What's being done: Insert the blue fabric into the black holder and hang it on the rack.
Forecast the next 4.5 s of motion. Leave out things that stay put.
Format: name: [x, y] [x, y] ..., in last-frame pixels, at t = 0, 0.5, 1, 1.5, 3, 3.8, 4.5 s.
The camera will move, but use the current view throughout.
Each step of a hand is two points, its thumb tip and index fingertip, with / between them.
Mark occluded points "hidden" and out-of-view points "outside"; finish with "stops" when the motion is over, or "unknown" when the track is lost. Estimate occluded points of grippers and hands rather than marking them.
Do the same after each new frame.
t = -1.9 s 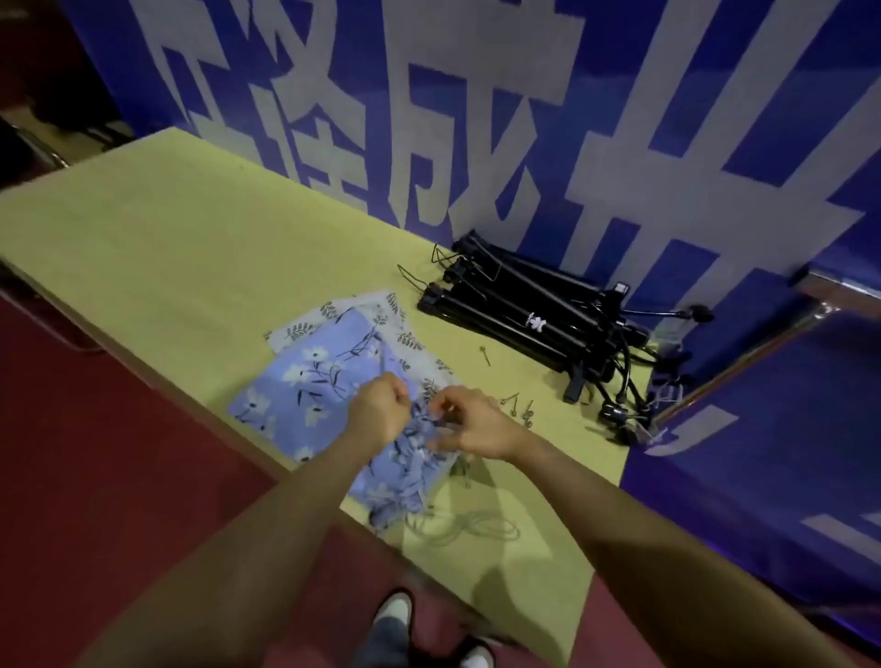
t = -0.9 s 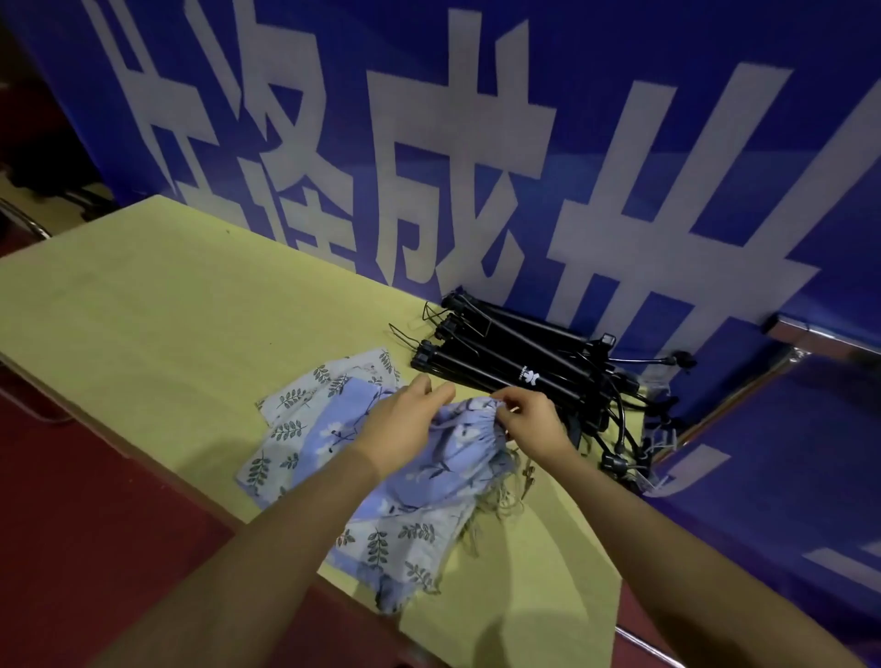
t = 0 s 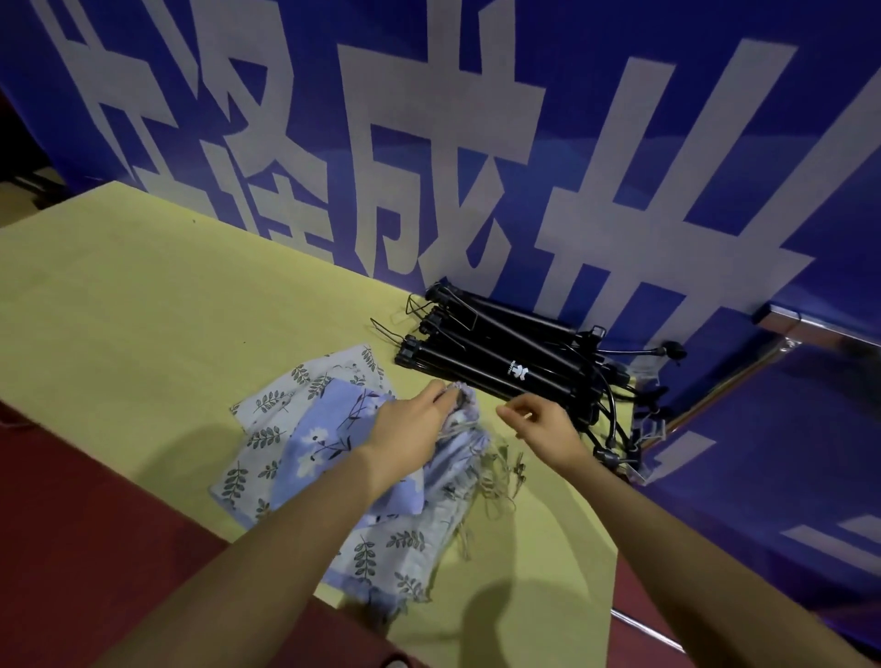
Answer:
blue floral drawstring bag: [355, 448] [363, 449] [366, 433] [382, 443] [418, 409] [415, 415] [394, 448]
black hand pump: [509, 331] [509, 331] [509, 331] [509, 331] [512, 328] [527, 312] [557, 379]
small metal inflation needle: hidden [519, 476] [512, 407] hidden hidden hidden hidden
left hand: [421, 420]/[453, 379] [443, 416]/[462, 389] [434, 409]/[461, 366] [414, 389]/[438, 320] [437, 337]/[445, 313] [435, 343]/[443, 311] [420, 382]/[432, 320]
right hand: [493, 411]/[498, 414] [517, 489]/[524, 495] [514, 421]/[514, 421] [451, 369]/[448, 370] [503, 342]/[516, 315] [511, 323]/[520, 288] [539, 387]/[539, 335]

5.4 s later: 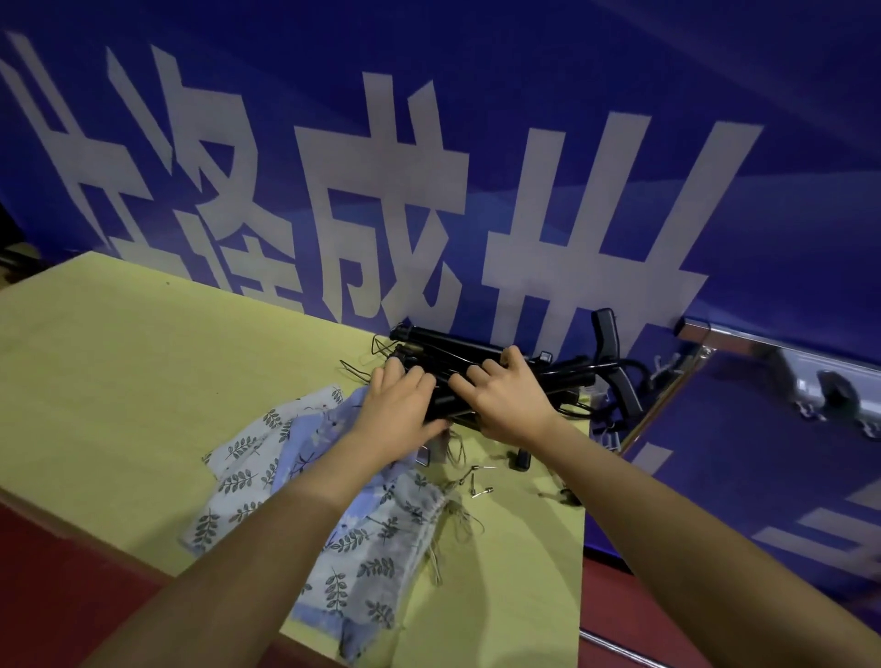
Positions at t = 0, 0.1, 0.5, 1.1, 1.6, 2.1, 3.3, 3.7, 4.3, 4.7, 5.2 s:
blue floral drawstring bag: [337, 455] [340, 454] [360, 470] [362, 456] [379, 466] [387, 478] [380, 456] [384, 446] [363, 430] [359, 432] [360, 438]
black hand pump: [502, 386] [505, 382] [464, 323] [415, 285] [421, 306] [423, 341] [399, 354] [416, 355] [404, 332] [400, 328] [426, 335]
left hand: [450, 414]/[429, 385] [448, 418]/[426, 392] [431, 370]/[400, 364] [401, 358]/[372, 369] [396, 372]/[368, 371] [369, 408]/[383, 361] [371, 337]/[393, 280] [416, 330]/[405, 313] [379, 304]/[401, 280] [422, 277]/[434, 270] [430, 265]/[463, 267]
right hand: [488, 422]/[469, 388] [481, 410]/[462, 376] [445, 402]/[455, 383] [433, 415]/[432, 420] [429, 355]/[414, 336] [403, 347]/[429, 359] [466, 315]/[458, 314] [478, 231]/[466, 263] [418, 156]/[438, 187] [403, 160]/[422, 197] [443, 171]/[454, 203]

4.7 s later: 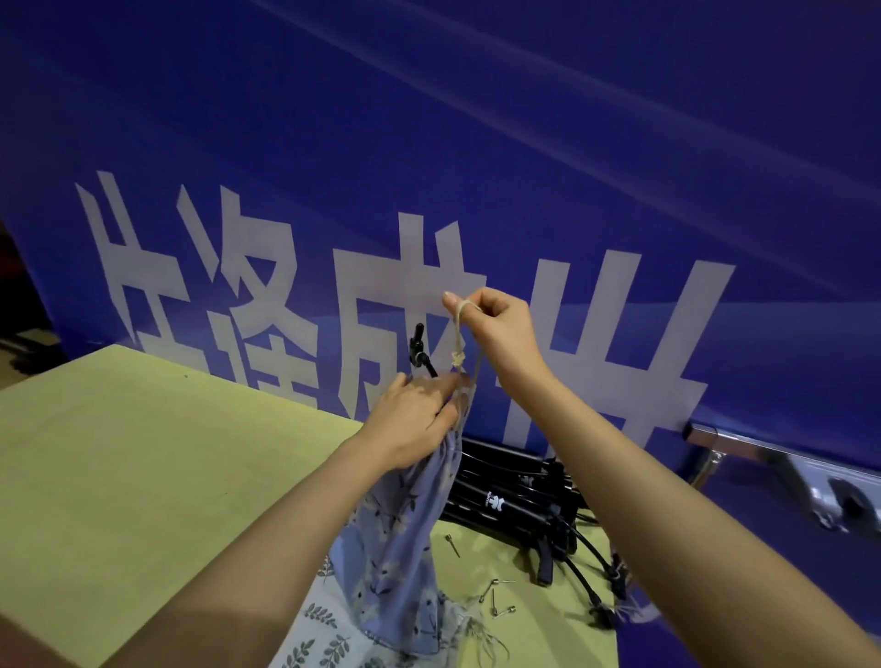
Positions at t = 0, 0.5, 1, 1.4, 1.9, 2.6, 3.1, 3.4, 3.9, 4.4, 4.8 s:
blue floral drawstring bag: [396, 544] [399, 551] [404, 553] [391, 552] [415, 542] outside outside outside outside [710, 629] [712, 648]
black hand pump: [431, 434] [457, 442] [451, 449] [420, 445] [412, 443] [648, 569] outside outside outside [759, 621] [739, 623]
left hand: [455, 388]/[464, 380] [466, 380]/[492, 380] [483, 433]/[489, 408] [442, 428]/[435, 418] [432, 402]/[424, 392] [711, 528]/[677, 502] outside/[761, 609] [823, 608]/[810, 606] [832, 544]/[856, 559] [793, 531]/[803, 542] [762, 530]/[767, 533]
right hand: [447, 294]/[462, 323] [479, 303]/[489, 329] [481, 305]/[492, 333] [502, 294]/[502, 324] [563, 272]/[560, 306] outside [844, 549]/[831, 543] [848, 588]/[834, 585] [873, 544]/[868, 546] [839, 531]/[826, 532] [827, 546]/[819, 549]

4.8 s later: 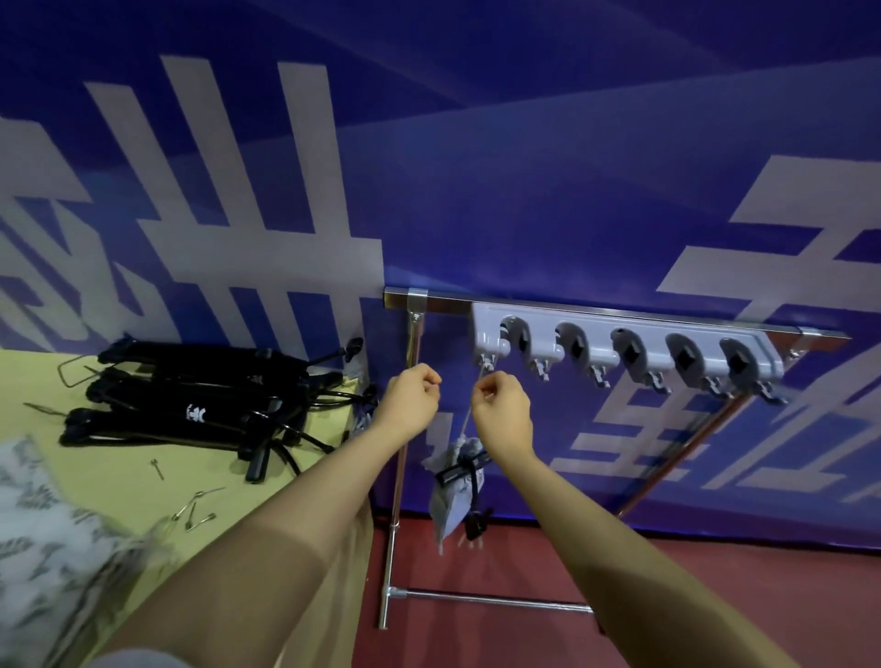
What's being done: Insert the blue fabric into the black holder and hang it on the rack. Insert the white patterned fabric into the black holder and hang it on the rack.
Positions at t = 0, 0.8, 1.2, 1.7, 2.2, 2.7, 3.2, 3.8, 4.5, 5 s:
white leaf-patterned drawstring bag: [55, 565] [55, 565] [83, 578] [89, 557] [121, 550] [112, 550] [99, 560] [118, 545] [116, 567] [123, 561]
black hand pump with white logo: [182, 410] [182, 410] [182, 410] [182, 410] [182, 410] [182, 410] [182, 410] [182, 410] [182, 410] [175, 392]
left hand: [428, 385]/[438, 386] [96, 486]/[109, 493] [62, 569]/[65, 568] [22, 531]/[33, 500] outside/[10, 445] [27, 519]/[75, 439] [43, 514]/[89, 443] [49, 505]/[63, 432] [74, 446]/[87, 417] [70, 443]/[81, 419]
right hand: [479, 387]/[475, 391] [166, 480]/[151, 489] [99, 580]/[96, 552] [67, 497]/[81, 513] [96, 469]/[94, 463] [214, 517]/[213, 501] [211, 523]/[214, 519] [66, 501]/[85, 491] [178, 420]/[199, 392] [169, 411]/[188, 388]

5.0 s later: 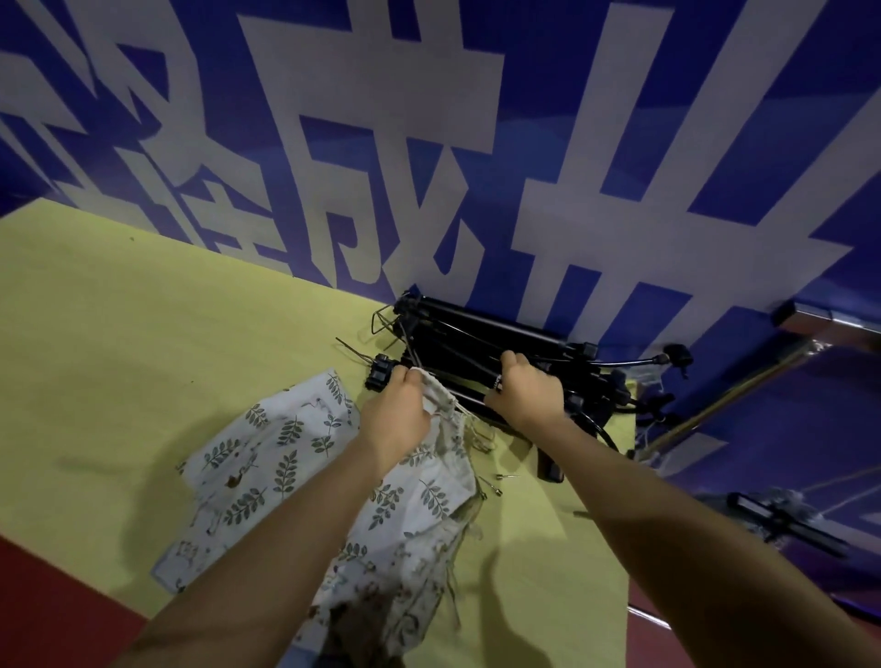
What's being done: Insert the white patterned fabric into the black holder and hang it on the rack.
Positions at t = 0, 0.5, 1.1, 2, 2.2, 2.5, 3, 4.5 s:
white leaf-patterned drawstring bag: [351, 482] [352, 495] [351, 523] [311, 525] [317, 511] [331, 514] [320, 516] [298, 515]
black hand pump with white logo: [496, 369] [523, 383] [568, 467] [538, 461] [507, 428] [476, 364] [419, 352] [369, 374]
left hand: [416, 404]/[416, 379] [406, 417]/[409, 385] [400, 449]/[403, 374] [465, 493]/[462, 439] [444, 458]/[438, 423] [437, 428]/[424, 415] [396, 418]/[369, 408] [314, 393]/[300, 336]
right hand: [491, 389]/[505, 366] [509, 401]/[531, 370] [565, 487]/[559, 434] [523, 493]/[500, 463] [496, 466]/[481, 429] [467, 461]/[486, 411] [455, 420]/[452, 431] [328, 402]/[366, 376]

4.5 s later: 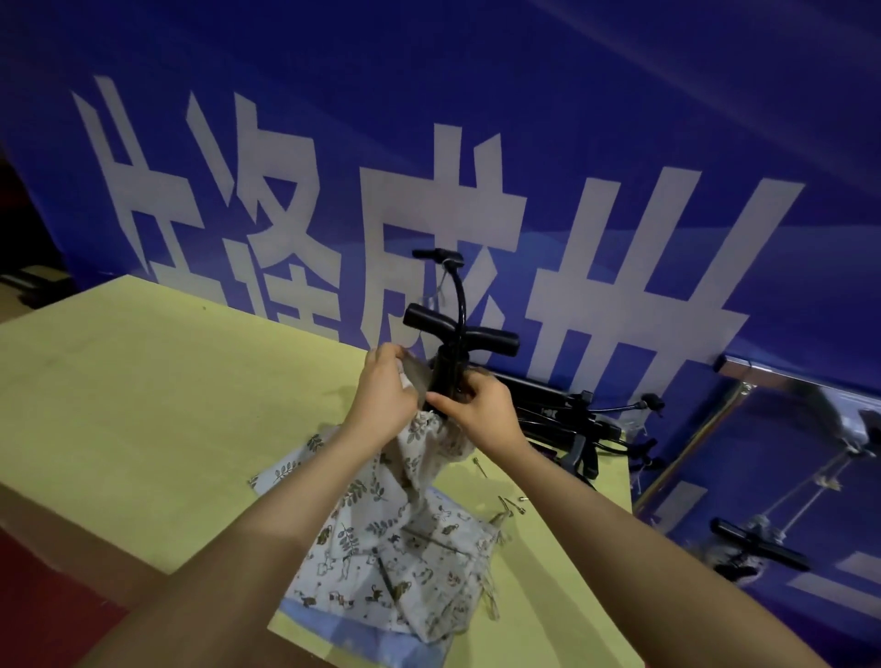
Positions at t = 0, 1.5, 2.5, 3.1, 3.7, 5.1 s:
white leaf-patterned drawstring bag: [392, 475] [399, 469] [395, 471] [436, 473] outside outside
black hand pump with white logo: [447, 375] [443, 375] [421, 360] [478, 350] [860, 412] outside
left hand: [412, 383]/[404, 347] [465, 357]/[465, 341] [453, 337]/[439, 345] [514, 328]/[491, 326] [864, 384]/[838, 372] outside
right hand: [422, 390]/[440, 381] [524, 219]/[496, 254] [518, 186]/[491, 234] [640, 152]/[612, 218] outside outside

